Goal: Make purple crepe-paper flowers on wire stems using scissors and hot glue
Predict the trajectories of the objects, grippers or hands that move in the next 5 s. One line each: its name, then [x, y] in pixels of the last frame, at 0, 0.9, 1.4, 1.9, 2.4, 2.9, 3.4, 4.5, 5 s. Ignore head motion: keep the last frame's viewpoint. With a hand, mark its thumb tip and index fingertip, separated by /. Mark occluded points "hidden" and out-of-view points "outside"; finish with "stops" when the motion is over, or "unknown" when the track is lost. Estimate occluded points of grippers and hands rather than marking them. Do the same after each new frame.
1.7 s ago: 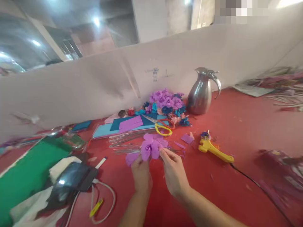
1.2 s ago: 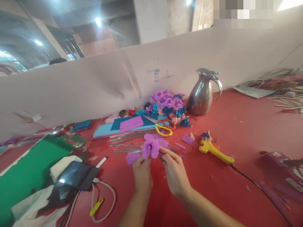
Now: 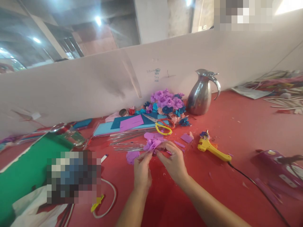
purple crepe-paper flower: [152, 146] [155, 147] [152, 147] [151, 146] [151, 146] [155, 149] [153, 150] [157, 150] [157, 151]
left hand: [153, 150]/[153, 152] [155, 155]/[153, 150] [153, 151]/[151, 146] [153, 153]/[150, 153] [155, 153]/[152, 152] [159, 154]/[157, 147] [152, 153]/[153, 149] [156, 158]/[154, 151] [153, 154]/[153, 151]
right hand: [158, 151]/[156, 151] [161, 154]/[158, 150] [158, 154]/[155, 151] [159, 148]/[156, 144] [159, 148]/[159, 149] [160, 149]/[165, 148] [160, 152]/[154, 154] [163, 157]/[159, 160] [159, 159]/[161, 161]

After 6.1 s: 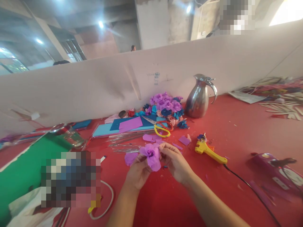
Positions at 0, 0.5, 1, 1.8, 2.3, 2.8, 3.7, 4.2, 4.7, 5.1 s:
purple crepe-paper flower: [151, 155] [154, 150] [152, 154] [150, 155] [149, 155] [147, 148] [152, 150] [153, 151] [151, 153] [147, 153]
left hand: [152, 158]/[149, 154] [152, 157]/[149, 151] [152, 158]/[151, 150] [152, 158]/[151, 153] [151, 155]/[148, 152] [149, 154]/[145, 149] [153, 154]/[152, 148] [155, 155]/[153, 150] [154, 155]/[153, 150] [148, 153]/[145, 150]
right hand: [161, 148]/[161, 153] [160, 149]/[160, 151] [159, 150]/[159, 155] [159, 149]/[160, 153] [159, 149]/[159, 152] [160, 147]/[157, 152] [157, 152]/[154, 152] [157, 152]/[153, 153] [157, 153]/[153, 154] [160, 147]/[155, 148]

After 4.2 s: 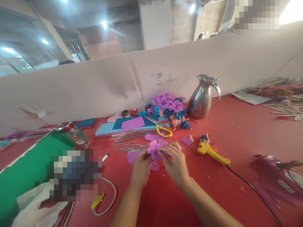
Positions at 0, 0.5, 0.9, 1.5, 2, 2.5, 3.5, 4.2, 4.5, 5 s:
purple crepe-paper flower: [155, 149] [154, 151] [150, 151] [150, 152] [152, 150] [153, 149] hidden [133, 147] [135, 147] [137, 148]
scissors with yellow and red handles: [161, 127] [161, 127] [161, 127] [161, 127] [161, 127] [161, 127] [157, 124] [157, 166] [158, 168] [159, 167]
left hand: [157, 154]/[156, 149] [156, 153]/[156, 149] [151, 152]/[148, 149] [152, 154]/[148, 151] [155, 153]/[153, 149] [154, 154]/[152, 154] unknown
right hand: [159, 151]/[156, 152] [160, 152]/[156, 153] [163, 146]/[157, 147] [163, 147]/[160, 150] [160, 151]/[159, 146] [166, 142]/[163, 140] [161, 132]/[160, 120] [153, 170]/[152, 173] [151, 172]/[150, 173] [154, 167]/[154, 171]

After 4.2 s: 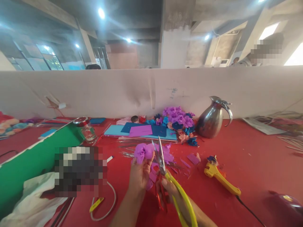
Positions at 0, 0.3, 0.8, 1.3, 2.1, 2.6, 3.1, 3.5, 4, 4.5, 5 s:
purple crepe-paper flower: [144, 153] [146, 153] [147, 155] [147, 154] [144, 151] [143, 150] [149, 152] [158, 155] [166, 161] [166, 162] [161, 160]
scissors with yellow and red handles: [166, 178] [166, 180] [168, 180] [168, 181] [168, 181] [168, 182] [179, 168] [183, 175] stops
left hand: [147, 154]/[142, 150] [149, 155]/[145, 150] [151, 156]/[146, 151] [151, 157]/[145, 150] [149, 157]/[144, 149] [148, 155]/[142, 148] [153, 157]/[148, 149] [160, 161]/[158, 154] [165, 164]/[165, 158] [162, 163]/[163, 160] [161, 162]/[157, 157]
right hand: [163, 180]/[158, 185] [160, 182]/[157, 184] [163, 178]/[161, 183] [163, 176]/[162, 182] [162, 178]/[160, 180] [162, 180]/[161, 187] [181, 170]/[180, 163] [184, 167]/[182, 163] [173, 162]/[171, 160] [172, 164]/[169, 164] [176, 161]/[172, 159]

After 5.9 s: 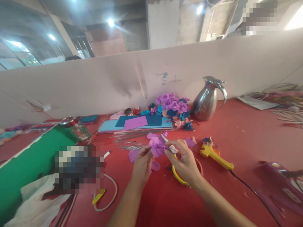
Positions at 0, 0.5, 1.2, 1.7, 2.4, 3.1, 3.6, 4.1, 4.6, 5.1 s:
purple crepe-paper flower: [156, 146] [160, 148] [160, 146] [157, 149] [156, 152] [156, 153] [156, 153] [155, 151] [156, 150] [157, 150]
left hand: [154, 150]/[150, 146] [157, 152]/[156, 148] [158, 153]/[155, 148] [159, 154]/[153, 145] [157, 152]/[153, 145] [157, 150]/[152, 141] [156, 151]/[152, 143] [156, 152]/[152, 143] [159, 155]/[152, 144] [160, 157]/[153, 150]
right hand: [168, 151]/[166, 147] [169, 149]/[166, 150] [165, 154]/[165, 155] [164, 154]/[163, 154] [166, 159]/[162, 158] [165, 160]/[162, 157] [166, 162]/[162, 161] [164, 159]/[161, 158] [161, 161]/[161, 157] [165, 162]/[158, 161]

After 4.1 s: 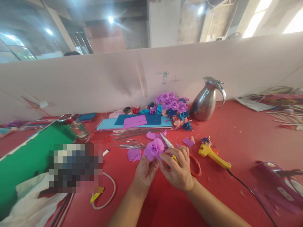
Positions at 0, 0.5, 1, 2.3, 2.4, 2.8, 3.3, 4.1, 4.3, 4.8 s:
purple crepe-paper flower: [154, 149] [156, 149] [157, 149] [155, 151] [155, 151] [155, 153] [153, 150] [154, 156] [157, 156] [159, 158]
left hand: [155, 151]/[151, 141] [158, 154]/[151, 143] [159, 156]/[153, 148] [157, 154]/[152, 144] [157, 154]/[153, 144] [156, 154]/[152, 149] [154, 153]/[151, 146] [153, 154]/[150, 150] [154, 153]/[152, 149] [156, 156]/[157, 150]
right hand: [164, 158]/[161, 156] [161, 160]/[160, 155] [164, 161]/[158, 160] [167, 151]/[166, 151] [164, 152]/[165, 153] [164, 154]/[164, 157] [161, 155]/[161, 156] [166, 151]/[166, 156] stops

